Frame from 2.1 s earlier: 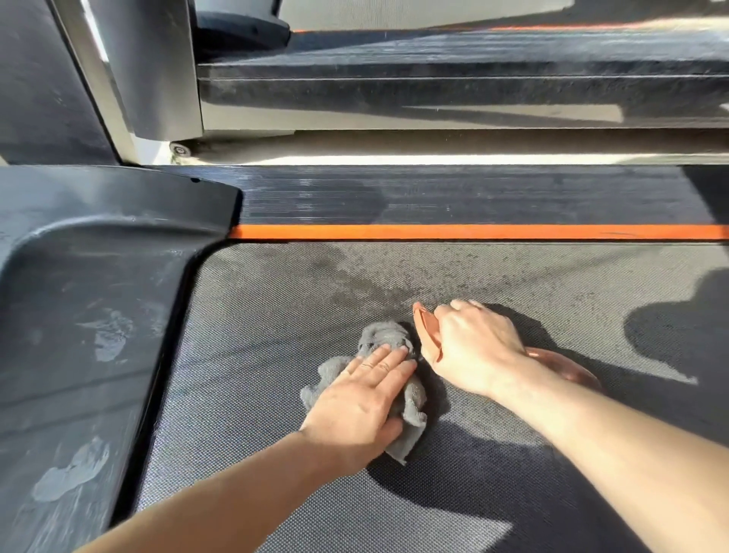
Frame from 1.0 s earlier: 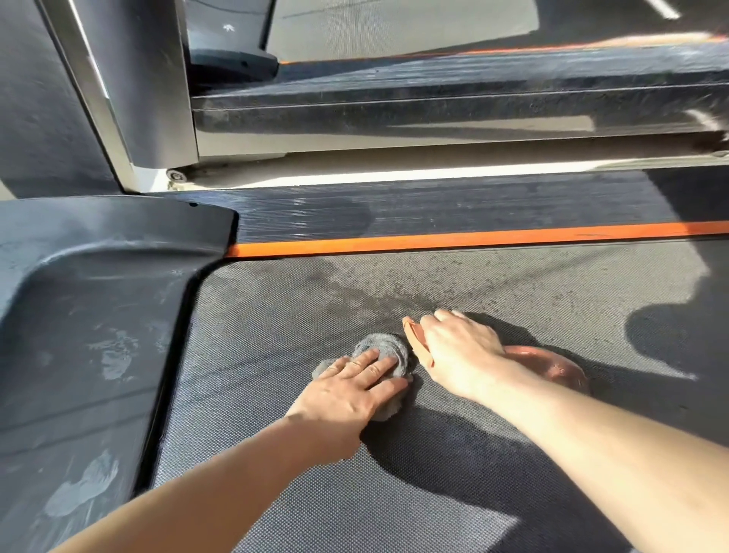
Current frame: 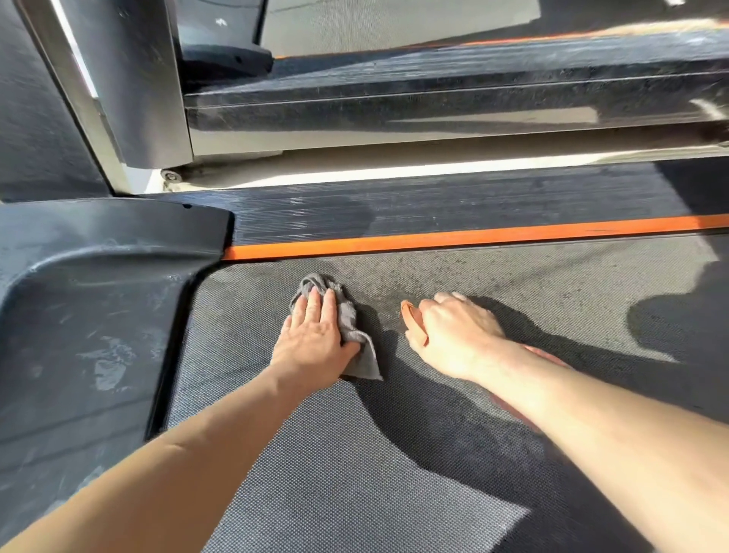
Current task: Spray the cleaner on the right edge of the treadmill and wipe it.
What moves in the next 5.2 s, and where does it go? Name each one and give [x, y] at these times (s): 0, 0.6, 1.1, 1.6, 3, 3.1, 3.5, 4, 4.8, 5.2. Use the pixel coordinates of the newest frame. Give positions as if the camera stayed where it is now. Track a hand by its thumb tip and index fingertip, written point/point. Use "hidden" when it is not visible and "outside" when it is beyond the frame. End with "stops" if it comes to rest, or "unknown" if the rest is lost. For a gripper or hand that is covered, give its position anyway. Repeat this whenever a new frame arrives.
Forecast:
gray cleaning cloth: [336, 325] [408, 325] [246, 305] [353, 308] [308, 348] [305, 356] [306, 362] [308, 358] [220, 377] [222, 414]
translucent orange spray bottle: [510, 367] [510, 361] [482, 316] [479, 337] [426, 404] [431, 407] [450, 421] [468, 417] [387, 416] [336, 422]
left hand: [358, 333]/[326, 284] [432, 336]/[435, 289] [274, 301]/[262, 268] [354, 320]/[350, 269] [292, 326]/[295, 331] [291, 330]/[295, 337] [293, 334]/[300, 341] [309, 318]/[316, 324] [220, 436]/[228, 359] [217, 470]/[224, 391]
right hand: [406, 322]/[424, 317] [427, 296]/[436, 293] [387, 287]/[398, 286] [390, 290]/[404, 291] [380, 282]/[392, 290] [384, 282]/[398, 289] [391, 296]/[410, 331] [408, 301]/[415, 337] [339, 288]/[341, 329] [277, 303]/[281, 340]

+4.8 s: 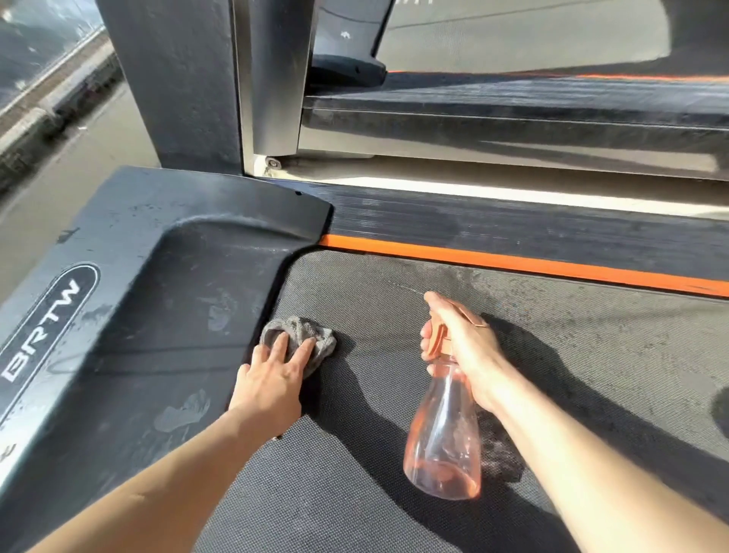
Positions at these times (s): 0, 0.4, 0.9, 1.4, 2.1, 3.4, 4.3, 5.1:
gray cleaning cloth: [298, 344] [295, 376] [258, 402] [222, 443] [263, 388] [195, 293] [244, 265] [230, 231]
translucent orange spray bottle: [444, 413] [399, 406] [341, 409] [315, 418] [343, 402] [392, 323] stops
left hand: [290, 394]/[307, 331] [286, 421]/[299, 357] [231, 461]/[251, 389] [225, 505]/[226, 426] [270, 409]/[239, 353] [223, 316]/[213, 282] [252, 267]/[249, 254] [233, 234]/[243, 212]
right hand: [425, 290]/[419, 326] [368, 291]/[364, 324] [270, 308]/[270, 335] [252, 314]/[259, 349] [274, 298]/[274, 325] [231, 338]/[217, 300] [271, 266]/[253, 269] [265, 195]/[274, 173]

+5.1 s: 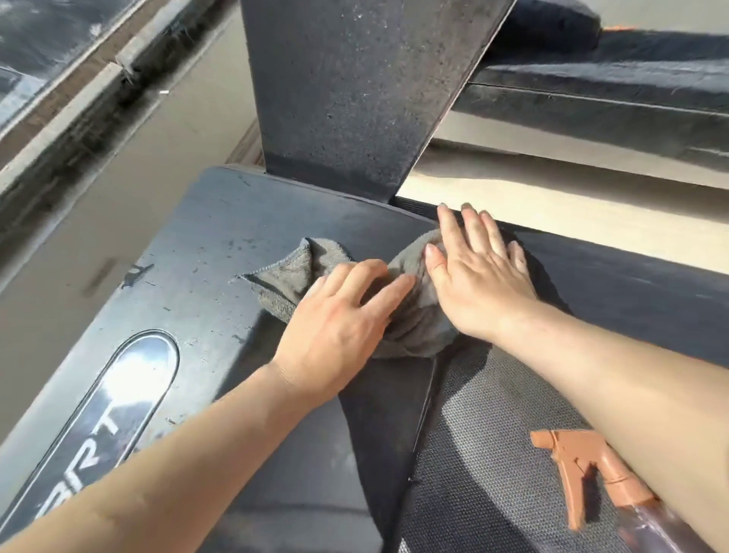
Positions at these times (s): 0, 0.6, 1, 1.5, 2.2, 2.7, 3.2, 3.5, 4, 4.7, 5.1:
gray cleaning cloth: [370, 296] [263, 242] [245, 218] [377, 234] [452, 245] [652, 302] outside outside [697, 333] outside [613, 327]
left hand: [377, 306]/[396, 273] [248, 229]/[246, 189] [226, 201]/[211, 168] [360, 207]/[349, 200] [450, 215]/[424, 208] [644, 307]/[623, 247] outside/[696, 264] outside [689, 326]/[630, 267] outside [622, 343]/[580, 278]
right hand: [431, 244]/[441, 203] [267, 238]/[274, 195] [250, 228]/[254, 183] [415, 244]/[438, 201] [474, 239]/[490, 205] [682, 327]/[664, 253] outside outside outside outside [652, 341]/[625, 286]

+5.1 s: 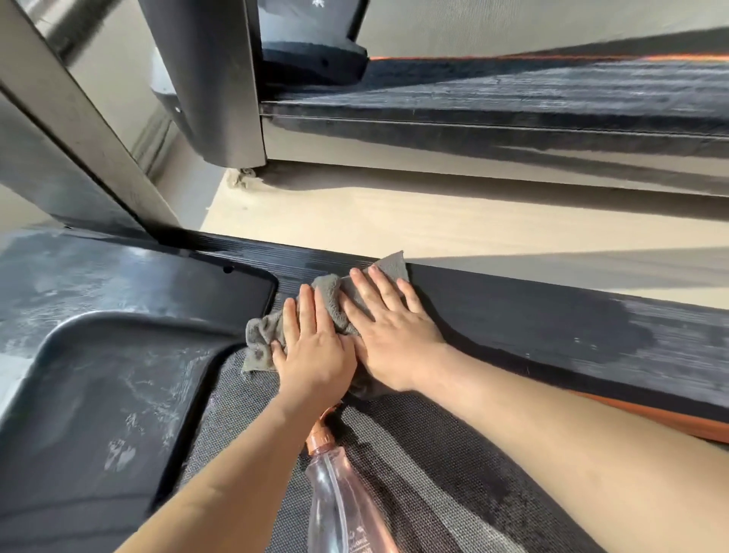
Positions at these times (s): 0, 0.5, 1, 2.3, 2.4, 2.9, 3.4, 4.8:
gray cleaning cloth: [333, 319] [466, 354] [359, 356] [281, 366] [293, 373] [233, 475] outside [97, 394]
translucent orange spray bottle: [339, 490] [339, 490] [339, 490] [351, 520] [357, 512] [228, 479] [257, 542] [173, 512]
left hand: [343, 330]/[313, 283] [470, 377]/[444, 323] [356, 374]/[345, 338] [290, 404]/[298, 367] [306, 411]/[315, 377] [206, 488]/[201, 458] outside [115, 446]/[136, 391]
right hand: [350, 327]/[342, 285] [491, 377]/[488, 321] [389, 395]/[349, 352] [331, 425]/[312, 362] [351, 422]/[338, 364] [205, 394]/[199, 373] [166, 435]/[177, 455] [160, 366]/[166, 390]

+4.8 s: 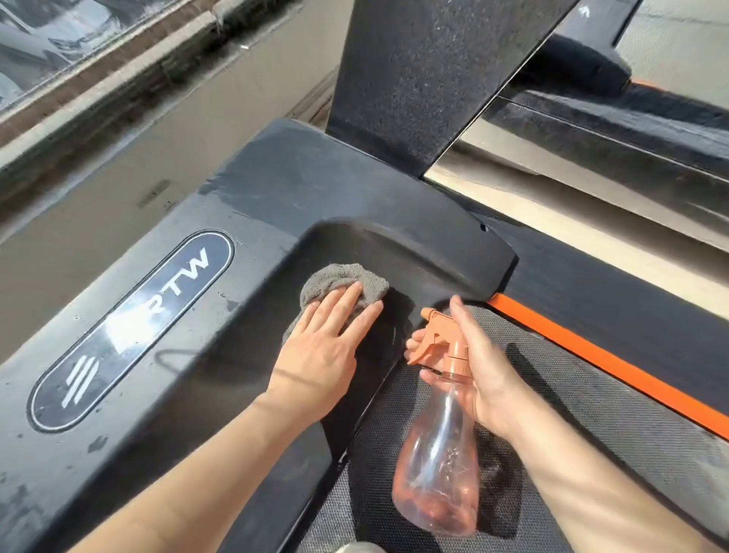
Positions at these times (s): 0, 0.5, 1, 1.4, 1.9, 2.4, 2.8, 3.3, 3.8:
gray cleaning cloth: [339, 296] [340, 363] [272, 329] [275, 316] [251, 247] [301, 204] [308, 129] [279, 133] [373, 182]
translucent orange spray bottle: [441, 433] [447, 433] [400, 408] [375, 374] [335, 318] [354, 267] [346, 245] [370, 243] [405, 277]
left hand: [344, 350]/[369, 308] [329, 418]/[367, 399] [299, 385]/[302, 340] [293, 357]/[284, 315] [264, 264]/[238, 234] [321, 226]/[311, 193] [326, 136]/[314, 116] [295, 145]/[284, 122] [381, 209]/[387, 177]
right hand: [449, 295]/[414, 319] [441, 292]/[403, 333] [385, 279]/[363, 321] [352, 252]/[335, 298] [306, 202]/[293, 244] [337, 144]/[322, 197] [357, 128]/[332, 167] [388, 124]/[370, 163] [417, 159]/[394, 197]

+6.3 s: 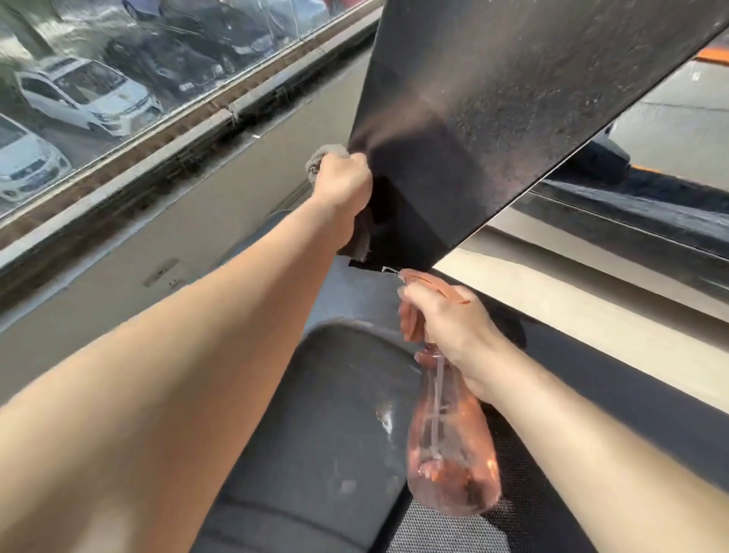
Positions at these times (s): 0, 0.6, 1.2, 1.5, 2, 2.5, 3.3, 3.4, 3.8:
gray cleaning cloth: [338, 188] [211, 304] [150, 359] [69, 432] [140, 345] [215, 258] [144, 310] [185, 283] outside
translucent orange spray bottle: [447, 405] [394, 420] [281, 413] [225, 462] [214, 436] [267, 356] [220, 365] [212, 383] [131, 466]
left hand: [362, 165]/[370, 170] [230, 324]/[220, 303] [170, 382]/[167, 359] [102, 450]/[89, 423] [154, 354]/[162, 335] [217, 267]/[227, 244] [140, 320]/[161, 300] [188, 296]/[200, 271] outside
right hand: [399, 286]/[395, 303] [375, 282]/[363, 321] [240, 270]/[237, 310] [148, 328]/[158, 380] [146, 307]/[157, 364] [237, 235]/[227, 294] [164, 255]/[174, 299] [165, 271]/[170, 312] [34, 356]/[57, 406]

